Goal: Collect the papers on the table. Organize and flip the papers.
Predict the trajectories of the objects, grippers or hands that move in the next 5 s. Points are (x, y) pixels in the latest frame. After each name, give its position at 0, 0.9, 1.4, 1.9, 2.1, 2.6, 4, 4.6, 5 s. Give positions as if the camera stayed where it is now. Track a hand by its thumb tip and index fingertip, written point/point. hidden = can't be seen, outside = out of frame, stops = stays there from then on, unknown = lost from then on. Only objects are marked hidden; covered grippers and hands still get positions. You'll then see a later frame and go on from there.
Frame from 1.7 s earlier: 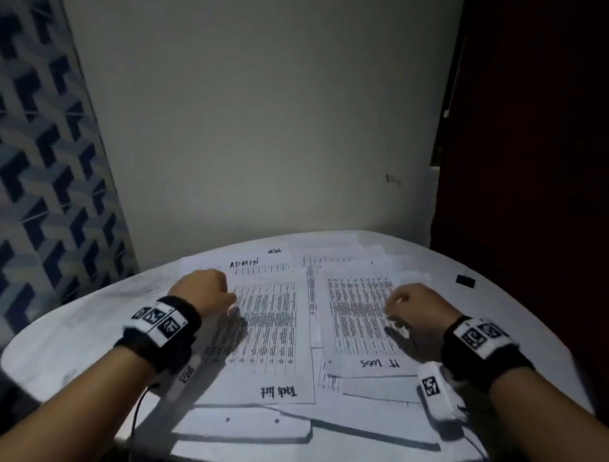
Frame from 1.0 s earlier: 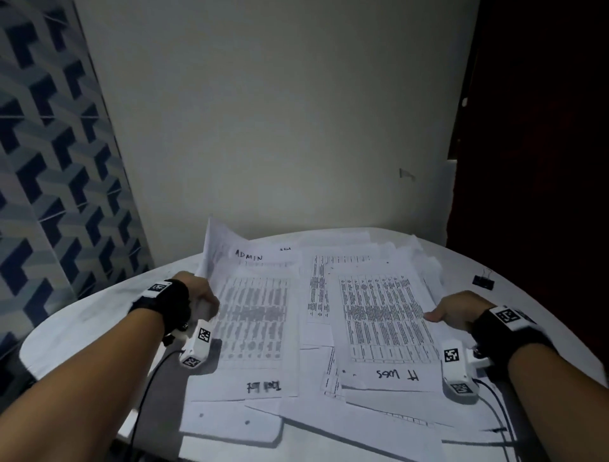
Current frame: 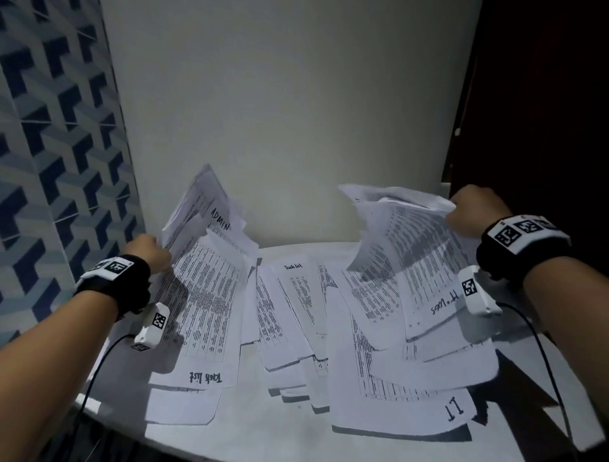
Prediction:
paper stack with Task list and ADMIN sheets: (202, 295) (194, 260) (186, 229) (171, 193) (255, 246) (304, 330) (331, 212) (330, 221) (332, 190)
paper bunch headed IT Logs: (419, 267) (433, 128) (349, 252) (328, 321) (333, 324) (366, 411) hidden hidden hidden
left hand: (161, 262)/(158, 257) (161, 227)/(154, 227) (147, 216)/(137, 209) (129, 183)/(113, 187) (222, 240)/(212, 241) (268, 303)/(264, 302) (291, 209)/(286, 185) (290, 219)/(295, 208) (292, 193)/(288, 184)
right hand: (451, 219)/(453, 220) (496, 119)/(490, 107) (396, 258)/(392, 253) (374, 323)/(380, 308) (367, 323)/(369, 313) (339, 309)/(343, 317) (372, 217)/(379, 200) (375, 225)/(376, 213) (381, 196)/(385, 202)

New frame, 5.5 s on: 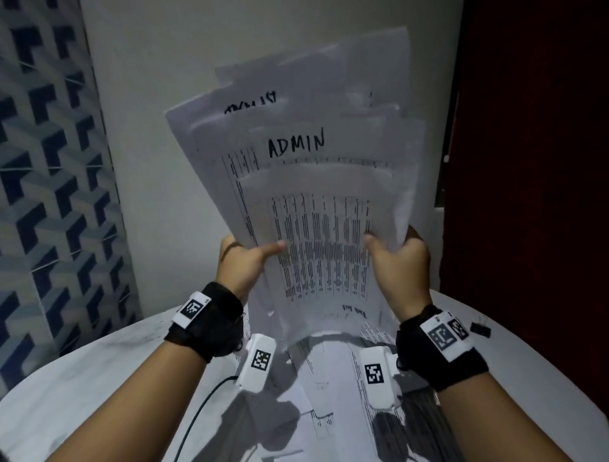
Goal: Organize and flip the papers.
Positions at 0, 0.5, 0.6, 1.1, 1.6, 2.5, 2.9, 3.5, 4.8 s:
paper stack with Task list and ADMIN sheets: (319, 224) (314, 258) (314, 275) (317, 272) (277, 241) (218, 318) (212, 290) (217, 313) (209, 273)
left hand: (283, 245)/(277, 229) (277, 241)/(269, 223) (276, 255)/(268, 238) (268, 258)/(258, 241) (229, 233)/(214, 219) (161, 317)/(143, 290) (157, 278)/(142, 267) (175, 299)/(164, 272) (159, 263)/(152, 241)
right hand: (368, 233)/(371, 225) (363, 236)/(362, 229) (366, 256)/(366, 239) (371, 256)/(368, 251) (326, 235)/(329, 243) (271, 312)/(277, 292) (266, 281)/(268, 273) (254, 291)/(254, 270) (256, 265)/(290, 240)

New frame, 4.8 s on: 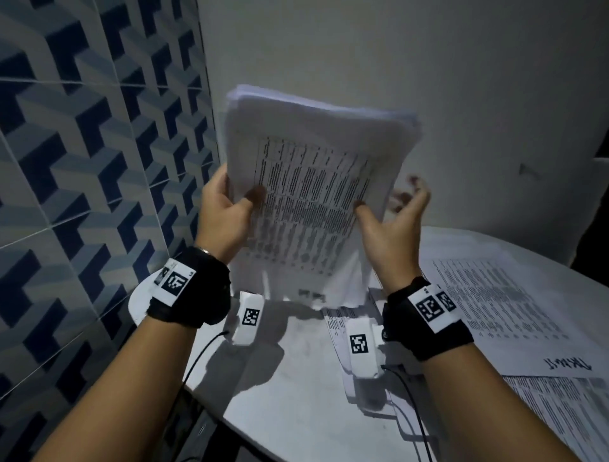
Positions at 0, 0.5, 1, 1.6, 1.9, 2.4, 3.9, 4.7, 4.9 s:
paper stack with Task list and ADMIN sheets: (309, 205) (289, 234) (291, 228) (299, 256) (300, 256) (298, 258) (268, 270) (268, 246) (265, 223)
left hand: (261, 188)/(256, 162) (259, 196)/(232, 139) (214, 236)/(212, 218) (224, 238)/(199, 214) (236, 231)/(229, 192) (225, 253)/(208, 226) (202, 276)/(193, 253) (192, 253)/(190, 235) (205, 256)/(203, 239)
right hand: (361, 203)/(404, 177) (352, 211)/(354, 223) (363, 224)/(365, 222) (369, 248)/(371, 227) (368, 246)/(369, 223) (367, 251)/(365, 235) (339, 270)/(333, 256) (357, 231)/(359, 228) (420, 212)/(401, 217)

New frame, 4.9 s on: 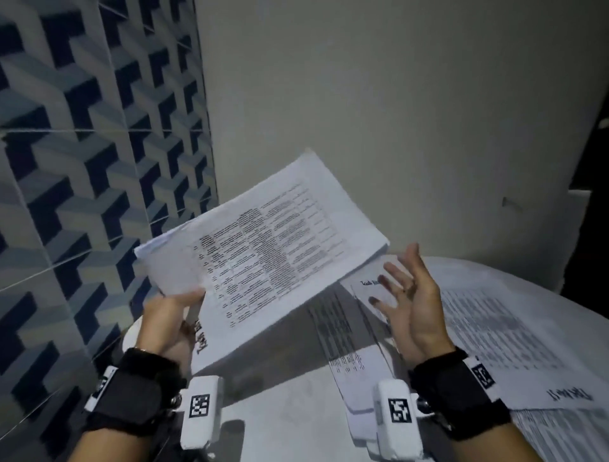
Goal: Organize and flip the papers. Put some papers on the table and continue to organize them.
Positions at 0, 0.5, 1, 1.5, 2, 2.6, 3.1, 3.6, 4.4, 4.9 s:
paper stack with Task list and ADMIN sheets: (265, 259) (357, 251) (352, 331) (296, 293) (293, 295) (289, 294) (288, 294) (304, 320) (329, 271) (296, 247)
paper bunch headed TASKLIST: (495, 331) (495, 331) (495, 331) (487, 331) (496, 319) (487, 264) (521, 211) (382, 269) (327, 255) (295, 217)
left hand: (205, 294)/(203, 276) (271, 291)/(271, 281) (322, 332)/(320, 306) (274, 311)/(269, 303) (267, 313)/(272, 291) (263, 311)/(266, 289) (259, 310)/(261, 291) (299, 330)/(310, 297) (289, 289)/(285, 261) (252, 253)/(243, 223)
right hand: (413, 249)/(396, 251) (372, 282)/(379, 270) (394, 334)/(385, 313) (528, 367)/(564, 372) (563, 314)/(571, 317) (551, 246)/(557, 252) (589, 173)/(569, 178) (430, 250)/(423, 247) (382, 272)/(376, 265) (340, 251)/(344, 254)

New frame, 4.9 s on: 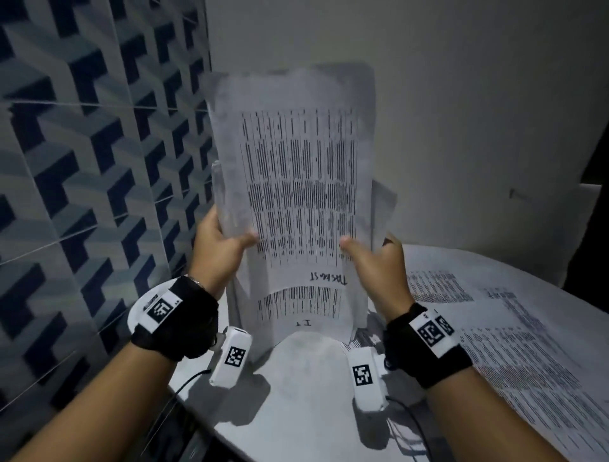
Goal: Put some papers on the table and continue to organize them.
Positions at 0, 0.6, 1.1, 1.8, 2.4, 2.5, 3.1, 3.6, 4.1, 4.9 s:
paper stack with Task list and ADMIN sheets: (300, 229) (297, 255) (295, 254) (291, 251) (283, 247) (282, 256) (259, 264) (268, 270) (267, 283) (267, 284)
left hand: (257, 234)/(248, 204) (259, 238)/(234, 202) (264, 230)/(207, 161) (243, 230)/(238, 215) (238, 230)/(230, 218) (238, 253)/(231, 240) (208, 245)/(221, 233) (204, 262)/(195, 252) (203, 289)/(196, 267) (199, 268)/(199, 225)
right hand: (344, 235)/(348, 238) (348, 251)/(353, 222) (336, 257)/(344, 225) (335, 243)/(337, 232) (325, 243)/(326, 229) (323, 259)/(324, 245) (322, 223)/(326, 181) (330, 252)/(332, 255) (333, 297)/(327, 282) (331, 292)/(328, 276)

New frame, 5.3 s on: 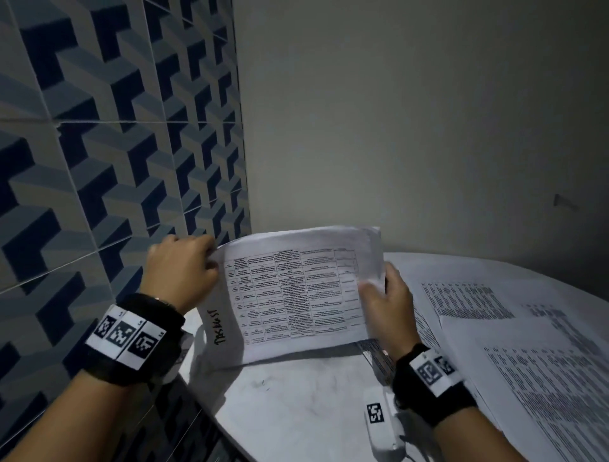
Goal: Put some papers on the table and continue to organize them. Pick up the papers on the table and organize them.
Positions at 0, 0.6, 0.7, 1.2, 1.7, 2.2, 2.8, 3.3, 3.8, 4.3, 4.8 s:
paper stack with Task list and ADMIN sheets: (293, 295) (336, 314) (332, 306) (342, 293) (337, 294) (336, 299) (324, 304) (322, 308) (323, 310) (350, 331) (378, 414)
paper bunch headed I.T: (552, 322) (552, 322) (552, 322) (552, 322) (556, 308) (549, 282) (537, 247) (554, 253) (551, 138) (389, 257) (367, 310)
printed sheet marked IT: (552, 395) (552, 395) (552, 395) (552, 395) outside outside (577, 400) (533, 415) (533, 415) hidden hidden
left hand: (210, 258)/(210, 258) (296, 284)/(297, 280) (290, 283)/(290, 277) (311, 293)/(317, 279) (308, 297)/(312, 283) (305, 301)/(308, 288) (292, 305)/(295, 292) (285, 307)/(290, 294) (288, 308)/(292, 293) (309, 324)/(315, 308) (321, 320)/(322, 314)
right hand: (361, 283)/(356, 272) (398, 243)/(390, 224) (443, 240)/(434, 224) (589, 394)/outside outside outside outside outside outside (454, 293)/(454, 293) (433, 318)/(430, 317)

